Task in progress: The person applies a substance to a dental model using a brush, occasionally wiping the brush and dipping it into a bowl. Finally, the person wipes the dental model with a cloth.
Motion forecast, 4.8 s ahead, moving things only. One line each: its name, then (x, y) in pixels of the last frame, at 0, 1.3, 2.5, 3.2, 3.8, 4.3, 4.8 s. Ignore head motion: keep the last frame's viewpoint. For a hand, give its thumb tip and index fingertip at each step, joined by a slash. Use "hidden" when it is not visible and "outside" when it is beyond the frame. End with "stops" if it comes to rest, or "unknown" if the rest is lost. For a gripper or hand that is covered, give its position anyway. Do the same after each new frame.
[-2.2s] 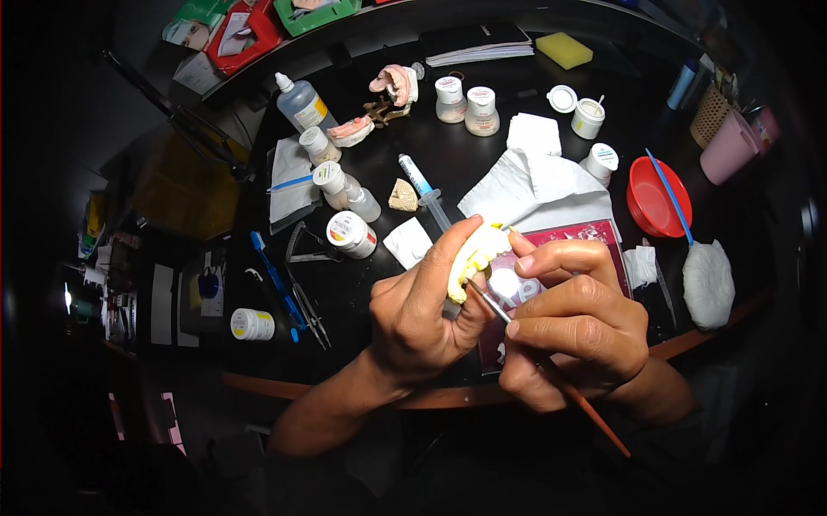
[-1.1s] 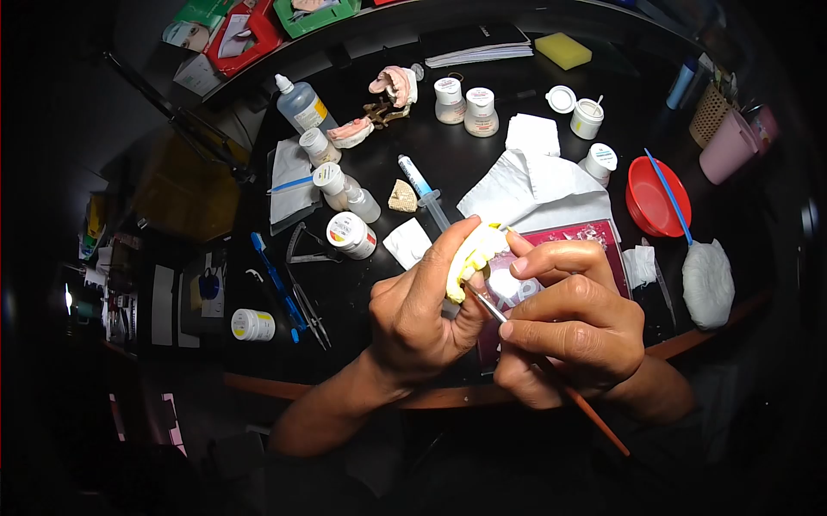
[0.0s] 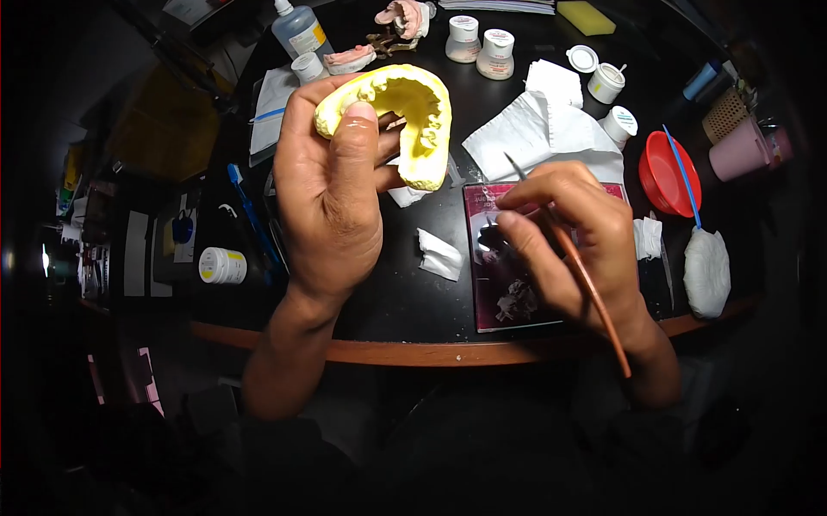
yellow dental model: (401, 114) (487, 196) (518, 200) (452, 141) (503, 177) (509, 185) (519, 198)
fine brush with orange-brown wooden handle: (578, 262) (588, 263) (630, 247) (538, 308) (611, 295) (609, 347) (606, 324)
small folded white tissue: (439, 254) (517, 166) (566, 153) (427, 288) hidden hidden hidden
left hand: (357, 103)/(377, 78) (508, 214)/(502, 199) (512, 210)/(520, 169) (446, 156)/(441, 102) (499, 196)/(507, 137) (505, 210)/(517, 148) (507, 219)/(517, 158)
right hand: (515, 220)/(515, 202) (534, 201)/(547, 188) (580, 172)/(594, 167) (461, 283)/(477, 270) (565, 260)/(582, 236) (546, 298)/(570, 297) (548, 267)/(577, 264)

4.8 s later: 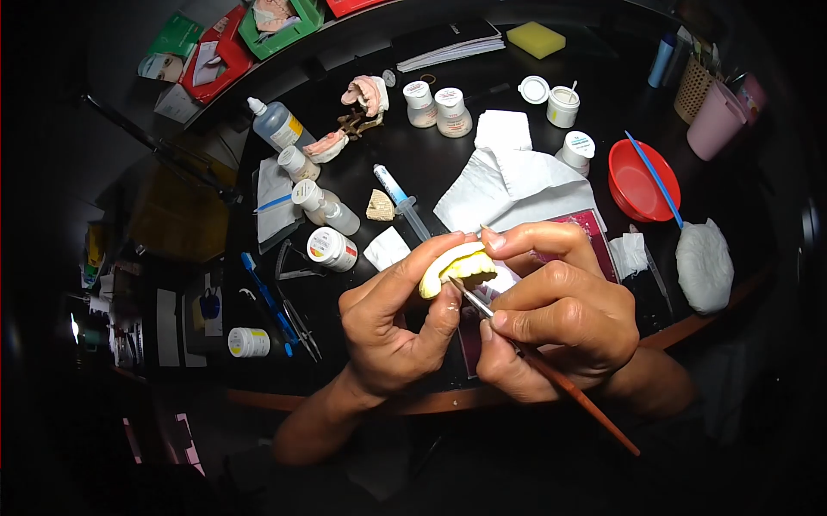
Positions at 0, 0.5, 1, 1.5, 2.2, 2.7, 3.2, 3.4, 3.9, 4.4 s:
yellow dental model: (459, 267) (460, 268) (460, 268) (460, 268) (462, 270) (458, 273) (459, 273) (462, 282) (459, 280) (460, 291)
fine brush with orange-brown wooden handle: (544, 366) (546, 359) (548, 361) (546, 362) (549, 369) (542, 371) (544, 369) (549, 362) (551, 338) (560, 309)
left hand: (451, 287)/(451, 232) (457, 282)/(457, 232) (456, 283)/(456, 232) (456, 282)/(457, 231) (457, 290)/(453, 233) (457, 295)/(453, 236) (456, 287)/(453, 235) (456, 281)/(450, 233) (459, 277)/(464, 241) (455, 284)/(467, 244)
right hand: (487, 324)/(501, 322) (493, 307)/(511, 312) (490, 310)/(507, 311) (489, 312)/(506, 312) (492, 317)/(514, 323) (483, 329)/(508, 329) (486, 324)/(508, 325) (492, 310)/(508, 311) (492, 302)/(511, 303) (496, 291)/(514, 291)

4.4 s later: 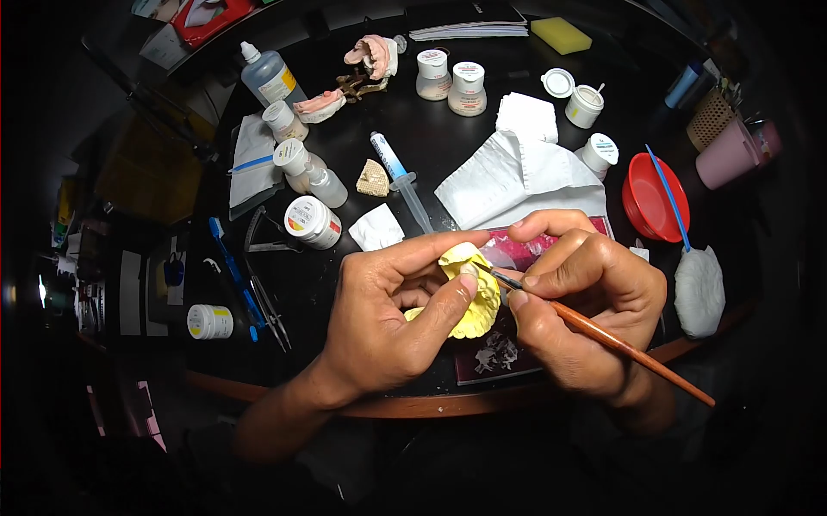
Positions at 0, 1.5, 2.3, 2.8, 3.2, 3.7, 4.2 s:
yellow dental model: (470, 292) (460, 301) (450, 298) (474, 283) (463, 284) (467, 276) (466, 293)
fine brush with orange-brown wooden handle: (596, 330) (591, 333) (549, 337) (585, 294) (581, 292) (579, 299) (577, 306)
left hand: (468, 283)/(483, 237) (436, 282)/(480, 242) (422, 264)/(455, 242) (425, 253)/(481, 245) (434, 252)/(474, 261) (473, 284)/(464, 212) (479, 306)/(469, 224)
right hand: (522, 300)/(546, 304) (521, 300)/(537, 296) (486, 285)/(496, 270) (511, 248)/(527, 218) (511, 247)/(527, 216) (515, 242)/(521, 218) (500, 252)/(497, 234)

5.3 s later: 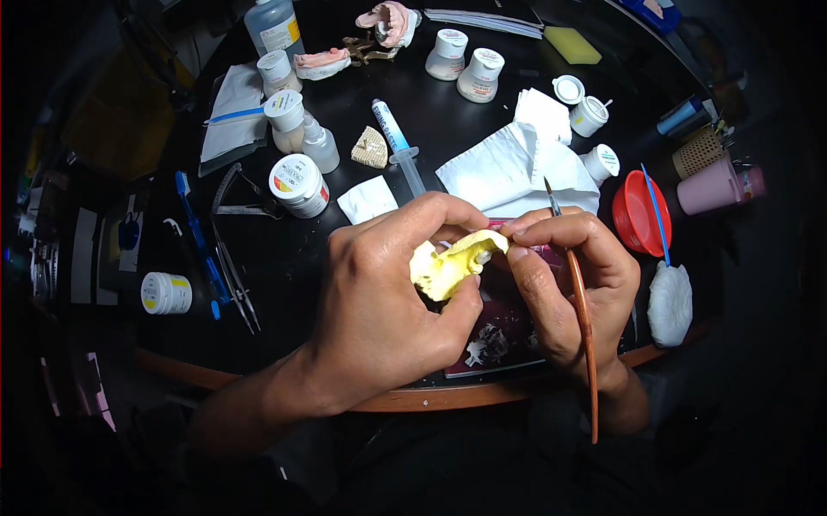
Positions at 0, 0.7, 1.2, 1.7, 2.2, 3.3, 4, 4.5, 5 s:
yellow dental model: (455, 263) (455, 271) (444, 263) (452, 276) (453, 279) (446, 250) (450, 246) (482, 264) (495, 277)
fine brush with orange-brown wooden handle: (580, 307) (585, 311) (580, 338) (573, 349) (568, 351) (613, 343) (603, 345) (611, 356) (610, 364)
left hand: (466, 277)/(475, 225) (475, 272)/(479, 210) (455, 260)/(465, 184) (463, 268)/(483, 199) (459, 268)/(485, 203) (457, 241)/(473, 201) (440, 221)/(469, 187) (466, 247)/(482, 200) (474, 269)/(487, 208)
right hand: (517, 252)/(518, 237) (536, 247)/(521, 230) (526, 306)/(534, 290) (512, 305)/(526, 301) (513, 303)/(522, 302) (571, 306)/(579, 292) (545, 297)/(564, 288) (554, 302)/(580, 312) (544, 317)/(577, 318)

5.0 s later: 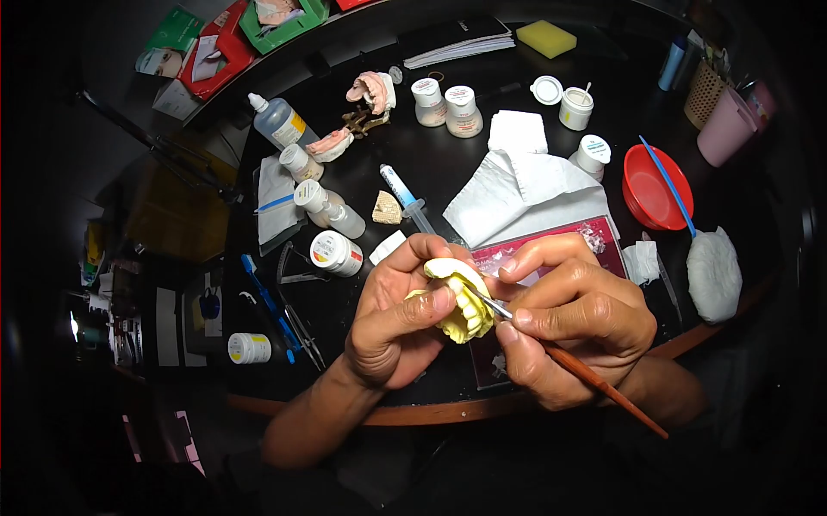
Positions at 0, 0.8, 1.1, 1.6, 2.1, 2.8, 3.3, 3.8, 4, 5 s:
fine brush with orange-brown wooden handle: (572, 362) (569, 358) (568, 360) (572, 359) (578, 350) (571, 355) (571, 354) (580, 349) stops

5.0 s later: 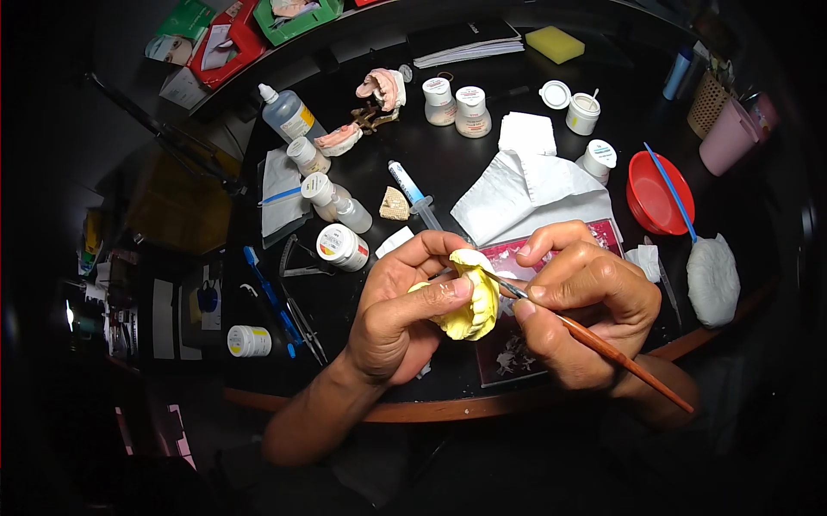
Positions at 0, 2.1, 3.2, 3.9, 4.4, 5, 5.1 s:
fine brush with orange-brown wooden handle: (591, 339) (593, 332) (594, 331) (595, 322) (589, 320) (604, 318) (602, 318)
right hand: (525, 309)/(548, 314) (517, 313)/(540, 311) (528, 312)/(550, 312) (517, 302)/(538, 311) (523, 301)/(542, 309) (535, 304)/(547, 293) (532, 300)/(543, 285)

